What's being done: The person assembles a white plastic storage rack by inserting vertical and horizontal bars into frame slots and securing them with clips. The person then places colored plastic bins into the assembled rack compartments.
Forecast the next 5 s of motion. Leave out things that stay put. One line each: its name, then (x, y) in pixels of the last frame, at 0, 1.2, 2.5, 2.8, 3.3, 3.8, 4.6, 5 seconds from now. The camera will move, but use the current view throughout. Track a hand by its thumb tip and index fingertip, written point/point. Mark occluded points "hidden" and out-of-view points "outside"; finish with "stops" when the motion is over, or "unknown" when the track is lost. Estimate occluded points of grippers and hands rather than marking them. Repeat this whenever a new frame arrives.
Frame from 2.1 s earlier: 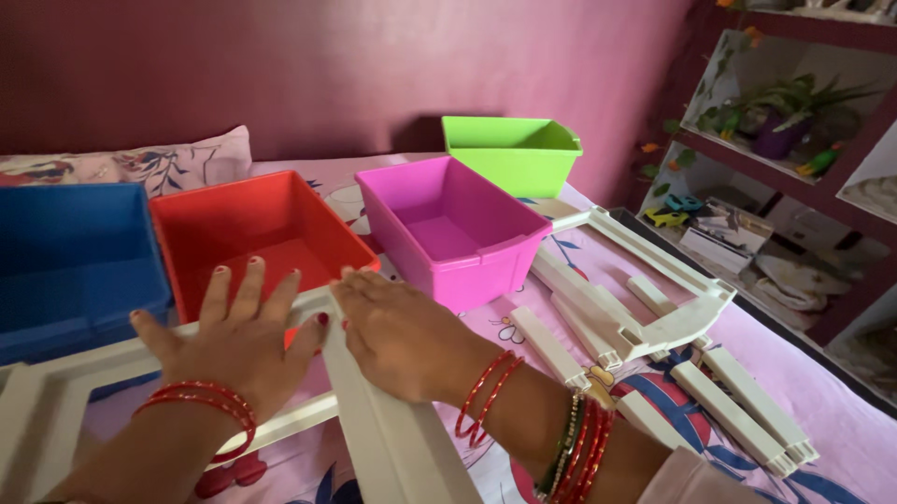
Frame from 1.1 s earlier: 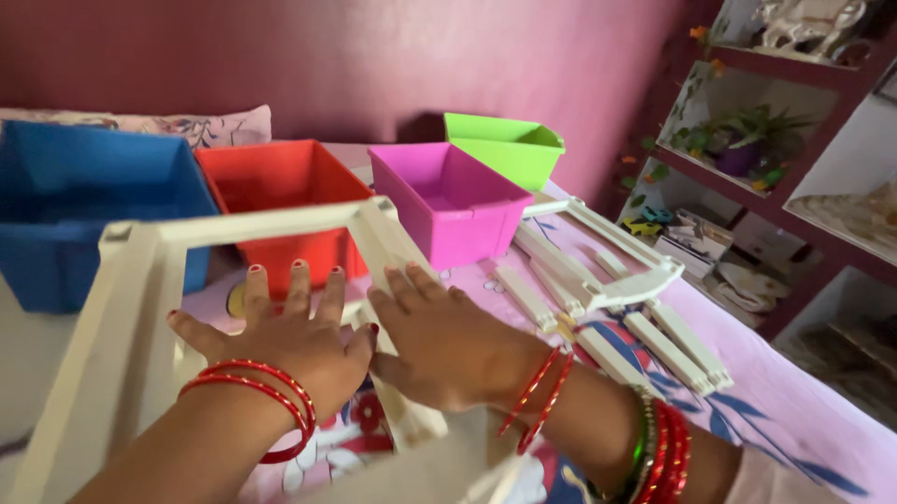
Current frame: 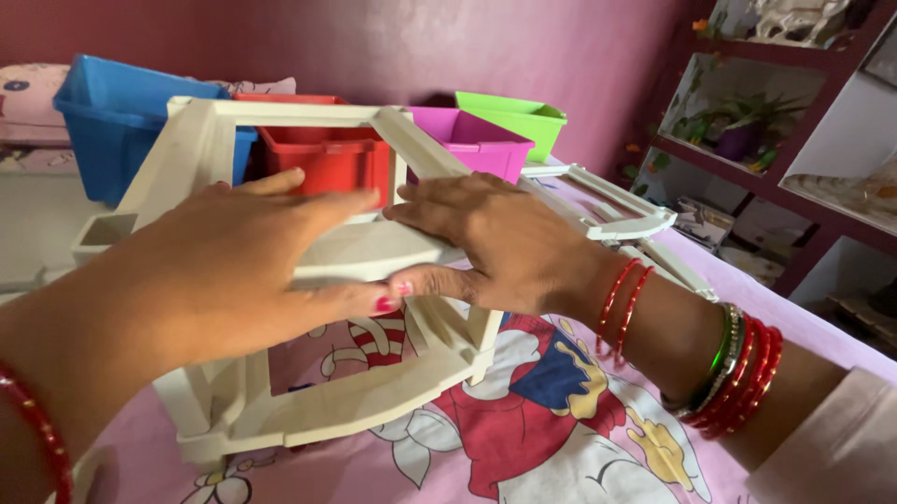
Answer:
short white plastic post: hidden hidden hidden hidden (599, 304) (585, 295) (551, 73) (478, 38)
left hand: (375, 292)/(363, 191) (307, 178)/(280, 118) (509, 165)/(483, 144) (572, 206)/(542, 182) (586, 314)/(557, 289) (586, 320)/(552, 304) (537, 85)/(517, 95) (437, 149)/(425, 134)
right hand: (404, 281)/(398, 206) (337, 175)/(350, 127) (467, 208)/(498, 168) (557, 246)/(588, 209) (599, 316)/(614, 290) (604, 303)/(608, 298) (533, 101)/(545, 94) (464, 65)/(475, 61)

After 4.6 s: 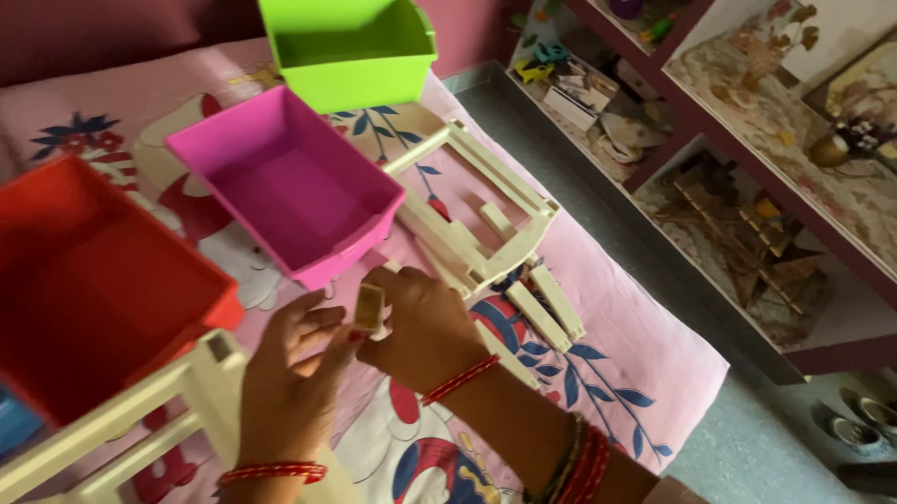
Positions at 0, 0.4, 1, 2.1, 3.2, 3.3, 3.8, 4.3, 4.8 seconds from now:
short white plastic post: (370, 309) (229, 340) (191, 334) (161, 326) (203, 318) (200, 324) (178, 346) (193, 340) (206, 334)
left hand: (352, 327)/(327, 296) (228, 385)/(200, 343) (269, 427)/(197, 348) (275, 423)/(199, 346) stops
right hand: (352, 345)/(370, 301) (216, 385)/(234, 315) (199, 360)/(205, 295) (172, 348)/(154, 289) (189, 305)/(212, 275) (188, 314)/(210, 286) (168, 324)/(188, 304) (162, 328)/(176, 306) (164, 336)/(174, 302)

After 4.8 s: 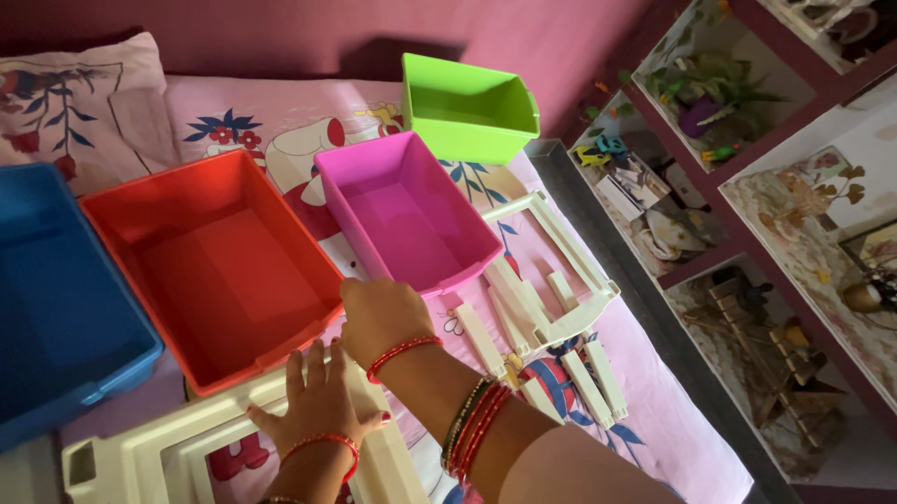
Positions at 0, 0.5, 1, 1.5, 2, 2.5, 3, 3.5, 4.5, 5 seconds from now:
short white plastic post: (410, 351) (441, 356) stops
short white plastic post: (541, 402) (541, 402) (541, 402) (541, 402) (541, 402) (546, 415) (543, 407) (570, 432) outside outside
left hand: (389, 424)/(334, 343) (409, 420)/(356, 341) (530, 434)/(487, 362) (600, 428)/(564, 379) (564, 440)/(527, 401) (553, 442)/(520, 407) (560, 402)/(537, 404) (609, 437)/(579, 434) outside outside
right hand: (349, 331)/(358, 306) (421, 394)/(425, 299) (560, 434)/(570, 348) (626, 423)/(633, 363) (579, 427)/(576, 384) (564, 438)/(559, 396) (581, 434)/(572, 388) (609, 481)/(604, 415) outside outside

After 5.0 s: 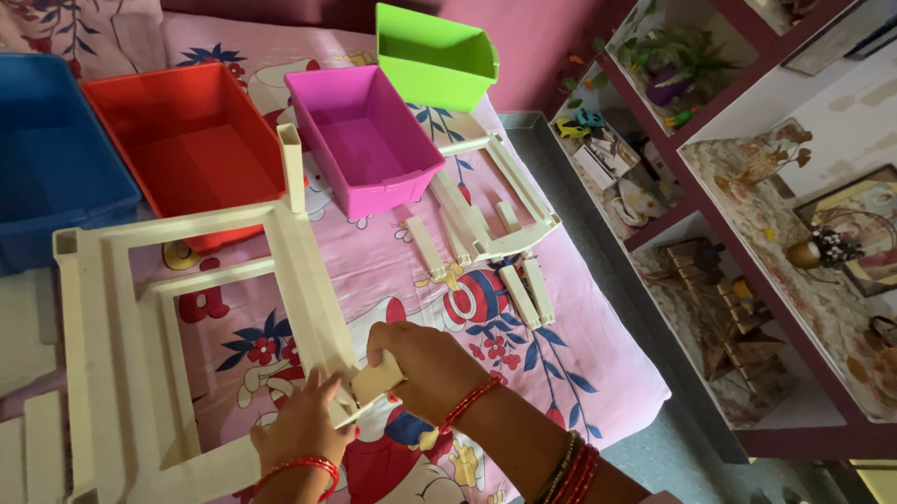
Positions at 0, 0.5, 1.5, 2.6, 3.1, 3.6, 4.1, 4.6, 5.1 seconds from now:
short white plastic post: (377, 379) (368, 390) (357, 393) hidden hidden hidden hidden hidden (406, 425)
short white plastic post: (520, 297) (520, 297) (520, 297) hidden (535, 280) (524, 301) (510, 248) (460, 207) (197, 234)
left hand: (354, 432)/(335, 371) (349, 424)/(336, 365) (342, 421)/(335, 370) (535, 266)/(515, 233) (529, 299)/(512, 277) (515, 315)/(496, 297) (510, 253)/(501, 262) (465, 215)/(445, 220) (234, 254)/(209, 247)
right hand: (388, 394)/(379, 360) (386, 409)/(370, 387) (380, 395)/(361, 388) (555, 273)/(549, 231) (538, 306)/(528, 286) (534, 336)/(519, 317) (528, 271)/(526, 263) (474, 247)/(481, 195) (244, 283)/(174, 168)

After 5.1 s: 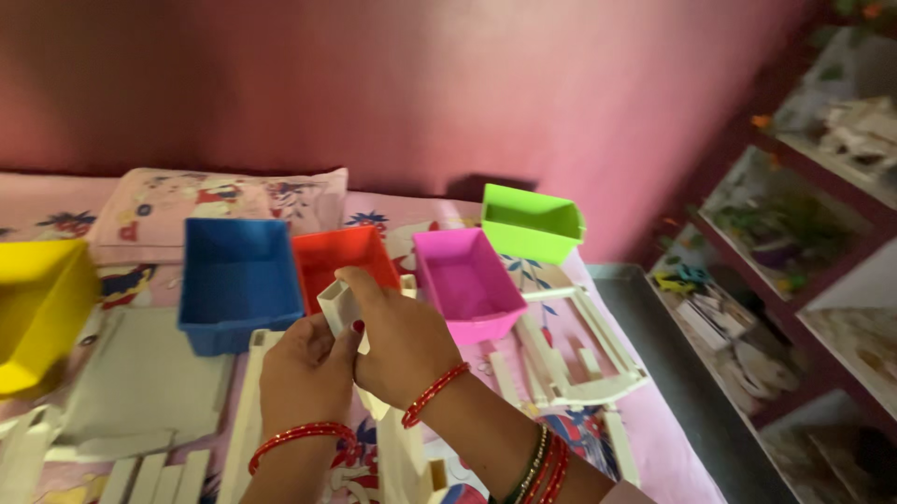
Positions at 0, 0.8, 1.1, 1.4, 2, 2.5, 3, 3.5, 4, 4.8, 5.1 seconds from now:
short white plastic post: (341, 311) (242, 298) (251, 303) (257, 305) (253, 313) (251, 321) (256, 320) (251, 321) (264, 324) (265, 310) (262, 309)
left hand: (355, 329)/(341, 323) (244, 327)/(221, 304) (267, 340)/(231, 310) (279, 359)/(249, 323) (271, 386)/(253, 338) stops
right hand: (358, 344)/(345, 271) (246, 310)/(244, 279) (259, 313)/(259, 289) (264, 315)/(264, 296) (258, 324)/(259, 305) (256, 327)/(251, 312) (265, 319)/(255, 311) (247, 318)/(254, 311) (268, 317)/(254, 315) (256, 299)/(267, 299) (255, 295)/(265, 297)

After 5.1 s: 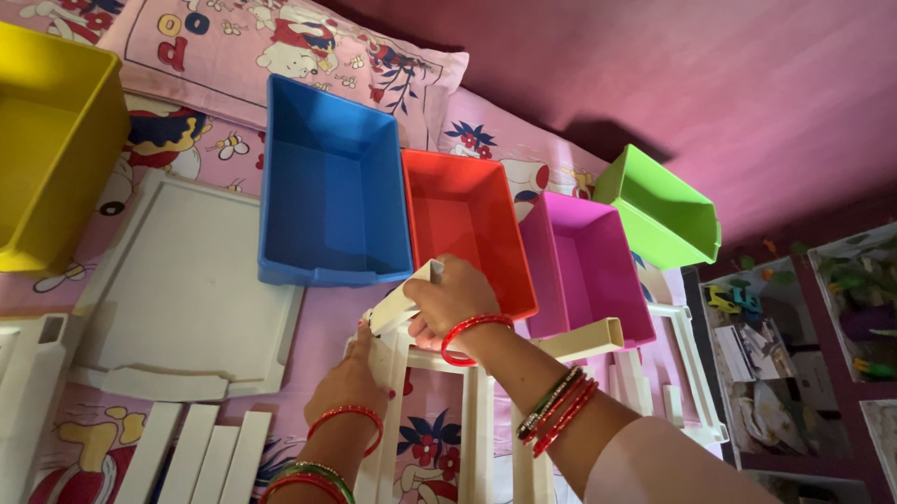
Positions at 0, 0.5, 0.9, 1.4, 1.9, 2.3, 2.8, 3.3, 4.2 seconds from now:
short white plastic post: (402, 297) (390, 298) (390, 295) (383, 293) (383, 293) (383, 293) (383, 293) (383, 293) hidden
left hand: (386, 392)/(361, 318) (386, 388)/(361, 321) (387, 387)/(360, 319) (397, 362)/(346, 285) (500, 431)/(442, 341) outside/(570, 473) outside outside outside
right hand: (411, 288)/(416, 287) (386, 285)/(412, 278) (382, 285)/(409, 281) (404, 348)/(448, 296) (562, 443)/(579, 365) outside outside outside outside

